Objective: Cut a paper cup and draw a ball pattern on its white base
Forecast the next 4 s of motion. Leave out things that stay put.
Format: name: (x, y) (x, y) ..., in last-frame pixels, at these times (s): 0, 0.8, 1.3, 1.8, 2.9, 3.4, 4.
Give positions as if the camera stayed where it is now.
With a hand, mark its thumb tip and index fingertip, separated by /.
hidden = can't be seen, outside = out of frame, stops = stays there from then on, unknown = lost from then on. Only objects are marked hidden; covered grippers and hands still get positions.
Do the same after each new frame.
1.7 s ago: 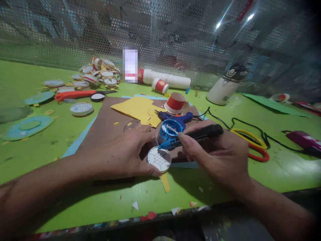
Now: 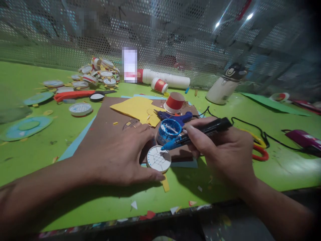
black marker with blue paint-covered tip: (197, 134) (211, 124) (190, 116) (205, 111) (186, 120) (221, 107) (195, 130)
left hand: (164, 173)/(154, 152) (158, 172)/(159, 150) (153, 164)/(152, 150) (153, 171)/(155, 148) (150, 172)/(156, 154) (159, 176)/(151, 152) (158, 168)/(158, 148)
right hand: (185, 128)/(185, 131) (207, 112)/(204, 119) (180, 116)/(180, 120) (204, 99)/(200, 114) (176, 121)/(176, 122) (226, 89)/(212, 104) (186, 131)/(184, 134)

